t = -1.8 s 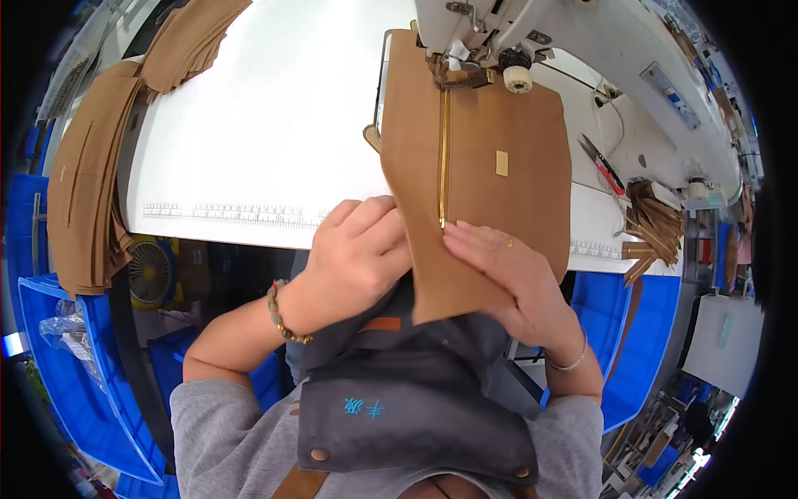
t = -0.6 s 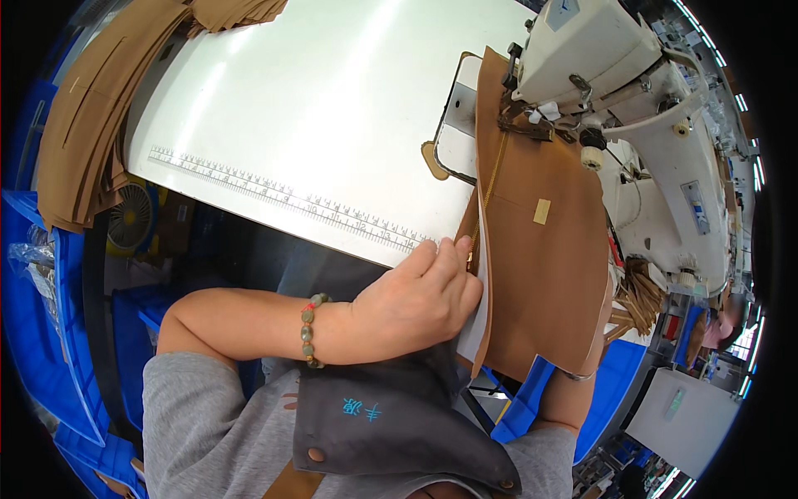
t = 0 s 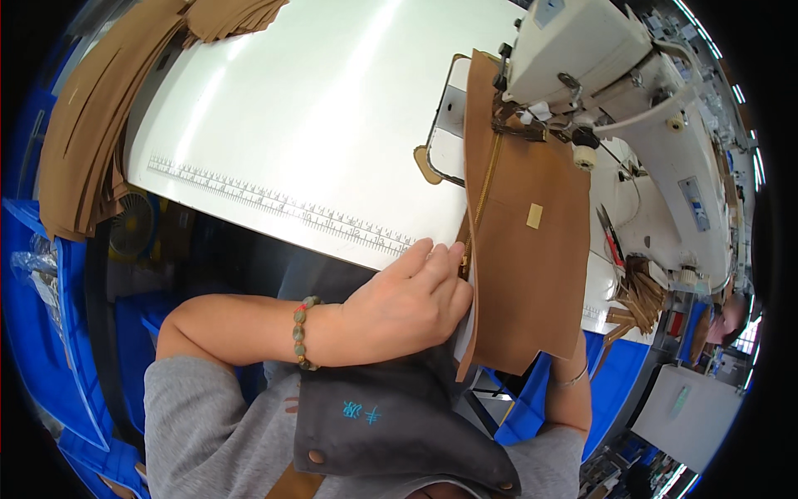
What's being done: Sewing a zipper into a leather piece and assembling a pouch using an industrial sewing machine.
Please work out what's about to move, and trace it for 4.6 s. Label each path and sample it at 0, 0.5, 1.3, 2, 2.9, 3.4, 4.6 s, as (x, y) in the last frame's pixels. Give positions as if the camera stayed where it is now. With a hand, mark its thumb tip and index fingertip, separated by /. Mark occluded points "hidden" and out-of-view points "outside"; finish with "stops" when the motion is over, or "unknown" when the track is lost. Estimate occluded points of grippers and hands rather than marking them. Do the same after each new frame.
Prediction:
brown leather panel with gold zipper and tag: (521, 212) (514, 215) (499, 223) (503, 215) (504, 204) (505, 185) (509, 179)
left hand: (438, 298)/(439, 284) (422, 302)/(446, 270) (350, 271)/(367, 278) (432, 277)/(460, 197) (438, 244)/(474, 169) (457, 204)/(484, 132) (446, 224)/(473, 170)
right hand: (524, 266)/(519, 234) (569, 209)/(575, 183) (425, 316)/(441, 266) (458, 279)/(484, 215) (462, 260)/(489, 184) (466, 217)/(492, 157) (472, 233)/(490, 178)

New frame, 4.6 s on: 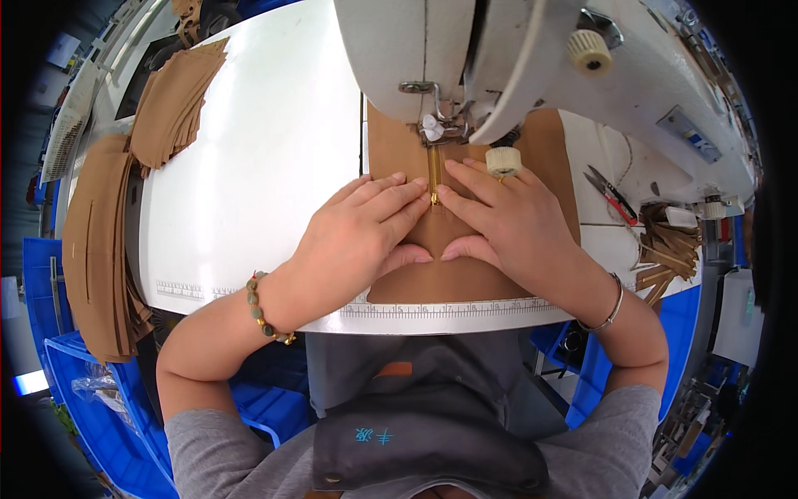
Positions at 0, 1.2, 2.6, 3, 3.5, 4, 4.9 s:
brown leather panel with gold zipper and tag: (468, 187) (465, 161) (457, 161) (473, 177) (498, 195) (493, 209) (483, 197)
left hand: (417, 260)/(425, 196) (423, 238)/(421, 177) (423, 212)/(421, 152) (416, 199)/(409, 147) (404, 232)/(402, 160) (412, 247)/(412, 164) (423, 235)/(418, 155)
right hand: (450, 257)/(446, 195) (445, 236)/(442, 176) (443, 211)/(445, 160) (457, 224)/(474, 174) (420, 290)/(423, 233) (441, 260)/(441, 186) (454, 243)/(451, 173)

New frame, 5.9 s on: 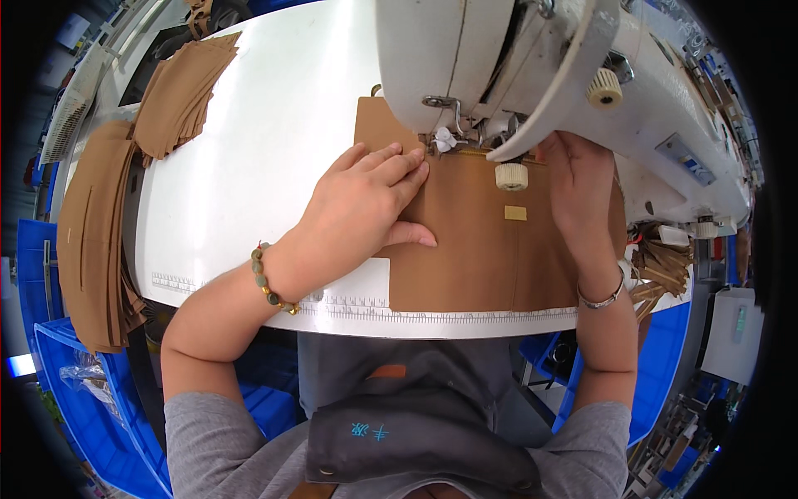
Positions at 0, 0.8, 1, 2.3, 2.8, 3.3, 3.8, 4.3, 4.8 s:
brown leather panel with gold zipper and tag: (496, 210) (500, 196) (511, 191) (458, 295) (460, 291) (462, 289) (470, 296) (441, 296) (440, 291)
red and black thread snips: hidden hidden hidden (615, 236) (500, 225) (462, 194) (614, 211) (523, 254) (628, 265)
left hand: (424, 239)/(421, 162) (427, 226)/(422, 160) (421, 205)/(433, 164) (369, 344)/(372, 276) (391, 351)/(393, 288) (397, 356)/(396, 290) (390, 361)/(388, 298) (374, 351)/(362, 279) (370, 328)/(363, 275)
right hand: (527, 126)/(524, 124) (372, 272)/(438, 142) (304, 200)/(478, 45) (622, 244)/(622, 227) (499, 234)/(512, 222) (462, 193)/(485, 185) (608, 222)/(617, 210) (458, 258)/(493, 223) (529, 234)/(555, 217)

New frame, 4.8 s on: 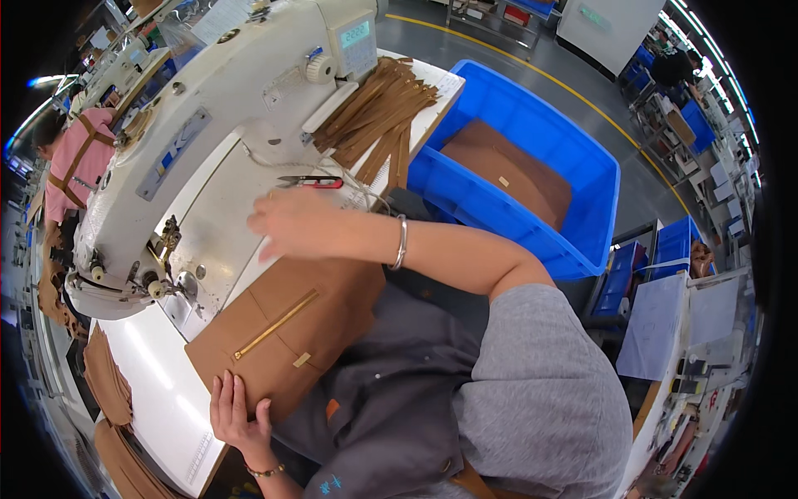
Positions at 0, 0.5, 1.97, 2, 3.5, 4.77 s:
brown leather panel with gold zipper and tag: (289, 334) (435, 163) (513, 172) stops
left hand: (269, 396)/(236, 374) (249, 402)/(212, 378) (271, 391)/(246, 338) (269, 391)/(244, 338) (274, 352)/(248, 317) (299, 353)/(267, 303)
right hand: (263, 256)/(262, 229) (547, 109)/(541, 94) (518, 193)/(521, 187) (519, 191)/(521, 182) (397, 329)/(402, 332) (406, 294)/(405, 291)

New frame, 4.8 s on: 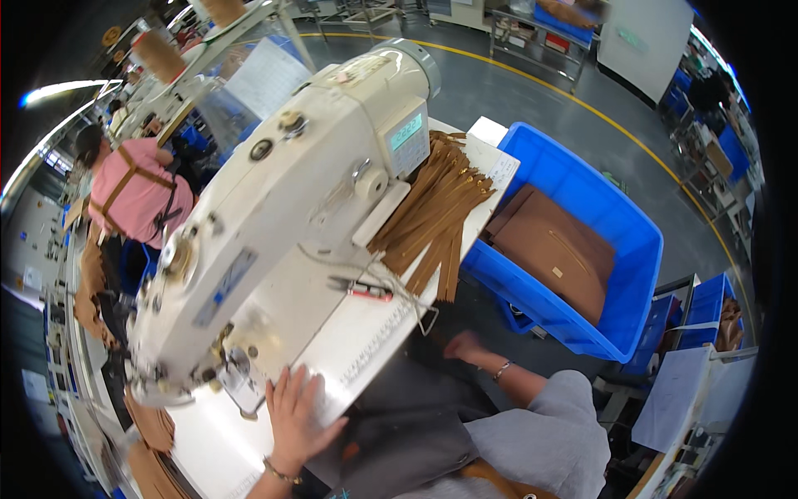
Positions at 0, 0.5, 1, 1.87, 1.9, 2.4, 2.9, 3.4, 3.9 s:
brown zipper strip with gold teeth: hidden (404, 427) (363, 433) (350, 373) (350, 373) (350, 378) (350, 376) (350, 369) (351, 367)
left hand: (341, 421)/(315, 381) (392, 456)/(389, 441) (339, 462)/(360, 464) (241, 386)/(234, 382) (239, 390)/(230, 384) (279, 387)/(264, 367) (253, 372)/(237, 357) (207, 386)/(196, 369) (157, 426)/(158, 423)
right hand: (444, 357)/(444, 353) (415, 470)/(406, 468) (345, 455)/(324, 462) (318, 384)/(293, 390) (318, 384)/(292, 390) (318, 388)/(291, 392) (317, 388)/(291, 392) (316, 382)/(289, 386) (316, 381)/(292, 385)

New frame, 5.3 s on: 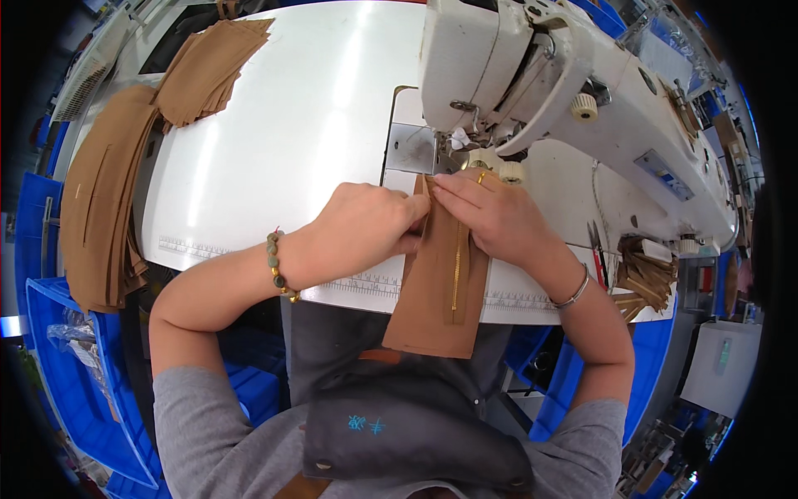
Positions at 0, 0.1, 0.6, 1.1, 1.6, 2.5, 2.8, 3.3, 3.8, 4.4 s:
brown zipper strip with gold teeth: (458, 256) (459, 256) (455, 256) (446, 259) (444, 254) (459, 241) (459, 241) (457, 326) (457, 326) (467, 292)
small brown rectangular fabric piece: (436, 272) (435, 270) (439, 263) (429, 263) (425, 270) (446, 249) (445, 247) (448, 229) stops
left hand: (403, 239)/(402, 221) (398, 228)/(398, 214) (404, 228)/(429, 185) (401, 225)/(421, 181) (407, 240)/(432, 197) (419, 211)/(435, 165) (422, 206)/(437, 162) (397, 340)/(412, 310) (391, 296)/(413, 268) (423, 249)/(433, 181)
right hand: (465, 214)/(442, 193) (472, 219)/(446, 197) (466, 219)/(449, 191) (465, 217)/(442, 187) (465, 220)/(453, 197) (482, 198)/(450, 171) (477, 193)/(454, 167) (455, 291)/(426, 274) (435, 338)/(427, 306) (478, 292)/(463, 263)

